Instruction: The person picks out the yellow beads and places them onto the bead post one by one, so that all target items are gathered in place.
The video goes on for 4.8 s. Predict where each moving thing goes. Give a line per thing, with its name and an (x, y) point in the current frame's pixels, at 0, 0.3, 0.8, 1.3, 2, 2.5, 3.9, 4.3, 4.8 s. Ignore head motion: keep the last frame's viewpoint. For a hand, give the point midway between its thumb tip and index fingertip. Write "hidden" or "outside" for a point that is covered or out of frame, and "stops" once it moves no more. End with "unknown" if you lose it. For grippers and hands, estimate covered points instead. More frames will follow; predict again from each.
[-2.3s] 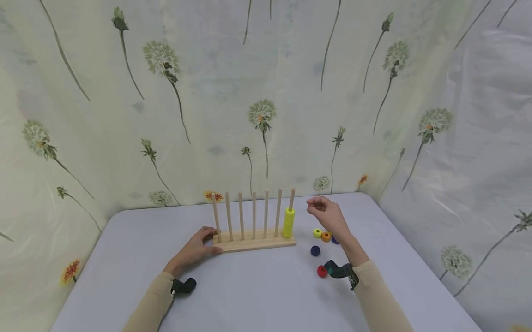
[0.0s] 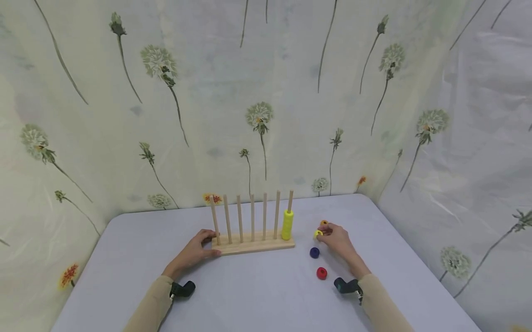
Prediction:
yellow bead: (318, 234) (319, 233) (310, 221) (299, 187) (292, 188) (290, 210) stops
right hand: (327, 232) (327, 231) (319, 219) (307, 187) (299, 187) (306, 190) (342, 223) stops

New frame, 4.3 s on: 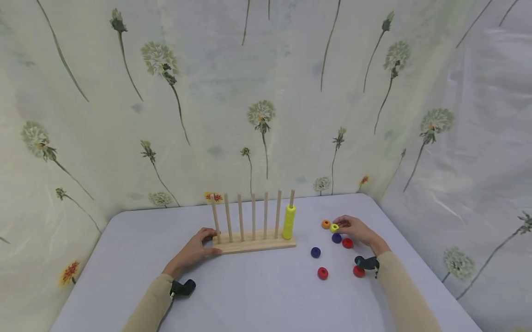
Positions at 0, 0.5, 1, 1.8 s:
yellow bead: (335, 228) (335, 228) (338, 222) (300, 183)
right hand: (341, 225) (342, 224) (344, 219) (311, 182)

